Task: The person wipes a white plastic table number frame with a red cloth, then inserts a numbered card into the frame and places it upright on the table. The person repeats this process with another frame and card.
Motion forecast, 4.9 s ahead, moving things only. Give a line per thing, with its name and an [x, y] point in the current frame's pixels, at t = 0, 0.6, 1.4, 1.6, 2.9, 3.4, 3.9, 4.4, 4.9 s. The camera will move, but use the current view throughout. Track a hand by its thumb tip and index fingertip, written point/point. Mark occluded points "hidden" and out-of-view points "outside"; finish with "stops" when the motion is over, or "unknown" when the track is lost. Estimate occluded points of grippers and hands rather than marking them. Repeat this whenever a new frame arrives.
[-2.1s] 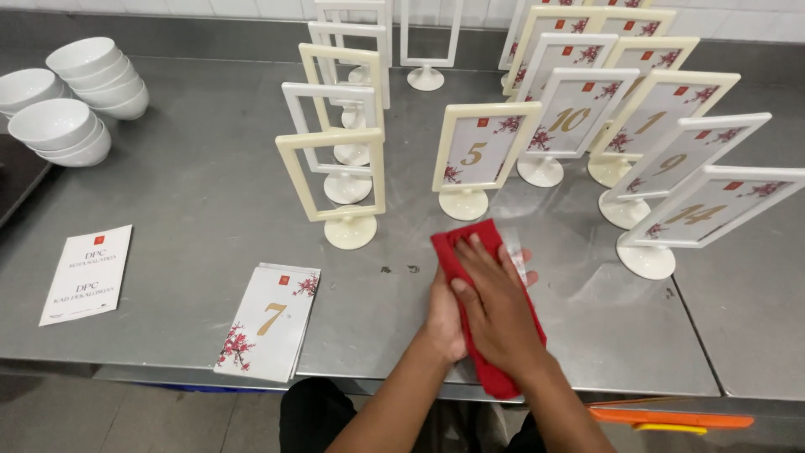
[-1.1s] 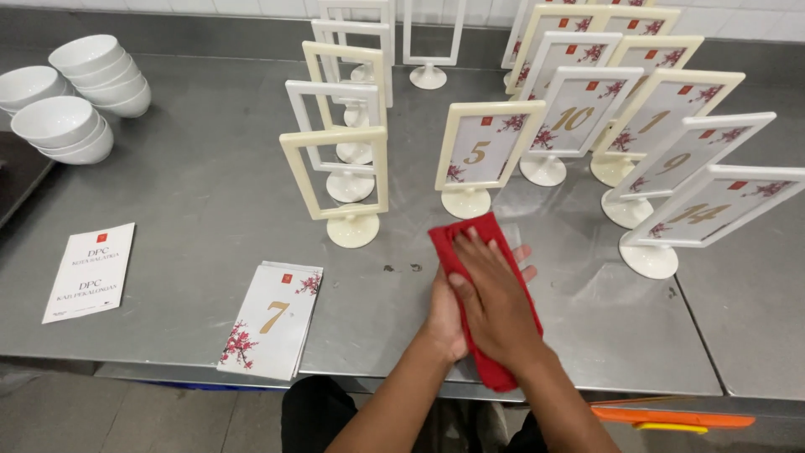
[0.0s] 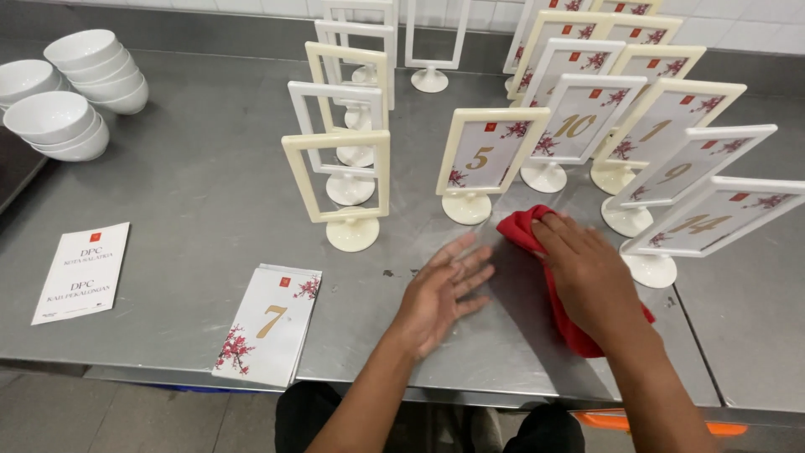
red cloth: [562, 287] [551, 300] [553, 311] stops
clear plastic sheet: [455, 279] [498, 283] [520, 289] [522, 287] [588, 203] [575, 164] [518, 177] hidden hidden
cream stand frame with number 5 card: [483, 154] [483, 154] [483, 151] [495, 159] [516, 218] [512, 206] [498, 195] stops
left hand: [458, 264]/[472, 237] [473, 251]/[491, 236] [473, 103]/[436, 91] [484, 117]/[482, 148] [498, 204]/[508, 207] [511, 196]/[506, 187] [492, 206]/[483, 212] [485, 227]/[472, 214] [474, 228]/[464, 236]
right hand: [544, 252]/[533, 225] [534, 316]/[529, 276] [538, 292]/[536, 285] [544, 293]/[540, 285] [577, 201]/[576, 200] [564, 183]/[568, 157] [547, 179]/[547, 129] [536, 192]/[535, 139] [482, 267]/[479, 241]

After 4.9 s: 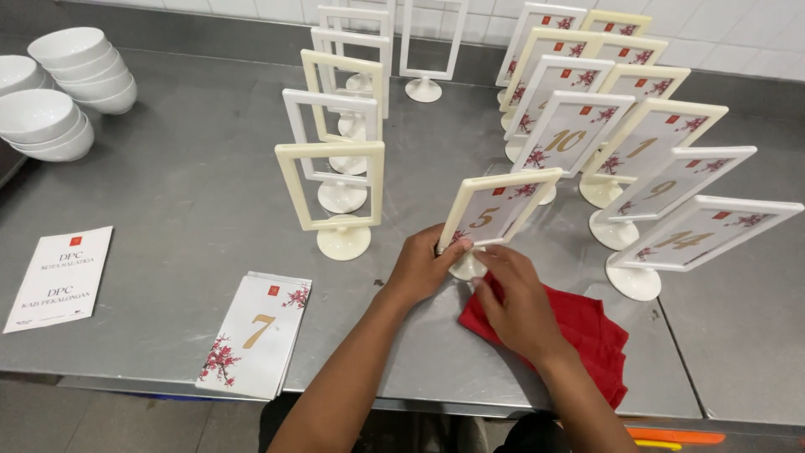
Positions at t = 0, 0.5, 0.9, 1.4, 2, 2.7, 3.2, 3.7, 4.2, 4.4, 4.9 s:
cream stand frame with number 5 card: [494, 211] [523, 183] [576, 179] [587, 181] stops
empty white stand frame: [431, 35] [431, 35] [431, 35] [431, 35] [431, 35] [431, 35] [423, 37] [422, 50] [461, 190] [462, 214] [469, 224]
left hand: [470, 243]/[460, 251] [465, 250]/[439, 208] [464, 251]/[447, 217] [464, 255]/[453, 225] [464, 259]/[456, 227] [479, 341]/[479, 303] [452, 283]/[447, 288] [451, 285]/[463, 284] [438, 289]/[435, 288] [434, 268]/[395, 242] [443, 255]/[450, 250]
right hand: [477, 282]/[475, 256] [478, 253]/[483, 232] [513, 245]/[528, 224] [528, 245]/[539, 225] [529, 247]/[540, 226] [460, 214]/[448, 204] [397, 116]/[407, 97] [392, 129]/[401, 112] [439, 277]/[430, 245] [452, 307]/[439, 267] [526, 356]/[519, 310]

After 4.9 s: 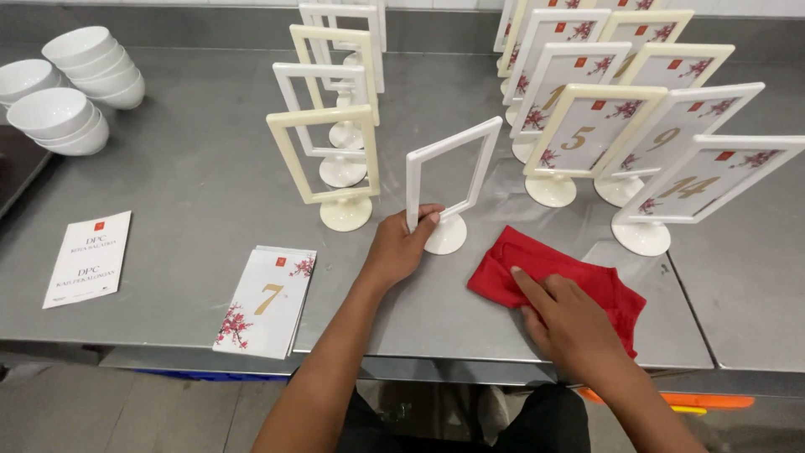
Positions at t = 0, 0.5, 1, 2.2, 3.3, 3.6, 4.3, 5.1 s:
red cloth: [556, 284] [523, 259] [530, 267] [540, 268] [539, 255] [540, 257] [539, 258] [533, 254]
right hand: [525, 314]/[517, 271] [457, 262]/[455, 239] [466, 262]/[460, 244] [480, 246]/[464, 238] [466, 248]/[463, 239] [469, 239]/[463, 229] stops

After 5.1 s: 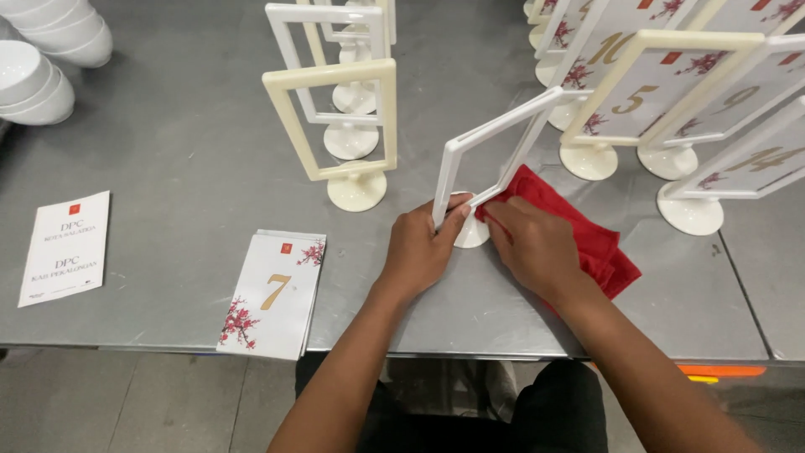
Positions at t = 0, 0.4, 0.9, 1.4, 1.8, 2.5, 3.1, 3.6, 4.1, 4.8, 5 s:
red cloth: [563, 234] [566, 240] [550, 253] [545, 240] [561, 246] [555, 247] [544, 246] [541, 244] [568, 237] [564, 246] [565, 239]
right hand: [492, 223]/[485, 215] [496, 228]/[489, 219] [475, 247]/[468, 247] [471, 245]/[464, 240] [498, 251]/[492, 245] [480, 248]/[475, 245] [467, 249]/[459, 248] [460, 253]/[458, 256] [505, 217]/[497, 203] [494, 242]/[487, 237] [500, 225]/[494, 222]

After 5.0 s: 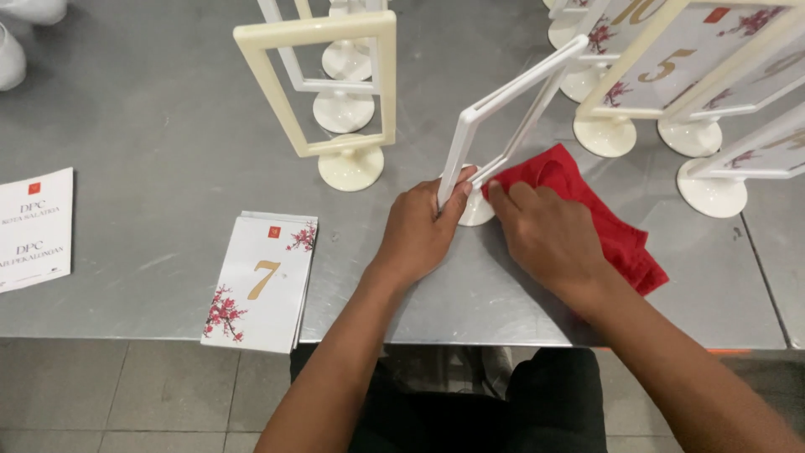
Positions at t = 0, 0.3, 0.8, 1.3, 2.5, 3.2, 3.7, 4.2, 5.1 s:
red cloth: [579, 221] [576, 229] [571, 229] [593, 241] [617, 281] [582, 240] [575, 233] [561, 253] [587, 248]
empty white stand frame: [506, 122] [506, 123] [505, 127] [509, 134] [486, 141] [498, 138] stops
left hand: [469, 180]/[474, 172] [469, 184]/[472, 177] [471, 183]/[472, 175] [471, 191]/[471, 177] [492, 218]/[469, 160] [469, 221]/[487, 158] [463, 223]/[488, 162] [477, 221]/[492, 162] [469, 216]/[484, 164]
right hand: [508, 206]/[501, 202] [502, 222]/[500, 217] [502, 221]/[498, 204] [521, 189]/[522, 158] [557, 236]/[552, 209] [512, 232]/[490, 220] [500, 218]/[485, 207] [478, 248]/[470, 247] [517, 205]/[511, 185]

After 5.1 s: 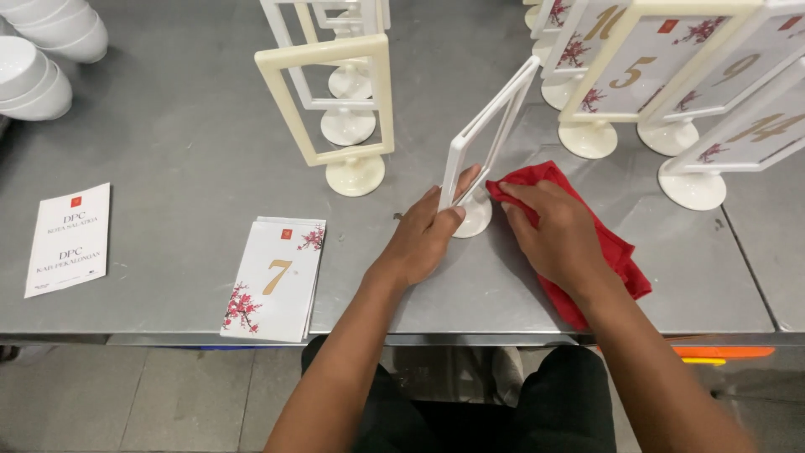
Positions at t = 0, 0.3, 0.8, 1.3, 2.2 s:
red cloth: [572, 242] [557, 230] [555, 256] [530, 266] [538, 265]
left hand: [458, 211]/[472, 167] [456, 221]/[470, 169] [465, 197]/[480, 163] stops
right hand: [506, 205]/[500, 187] [486, 208]/[477, 199] [491, 227]/[482, 210] [460, 237]/[450, 229] [481, 221]/[472, 214]

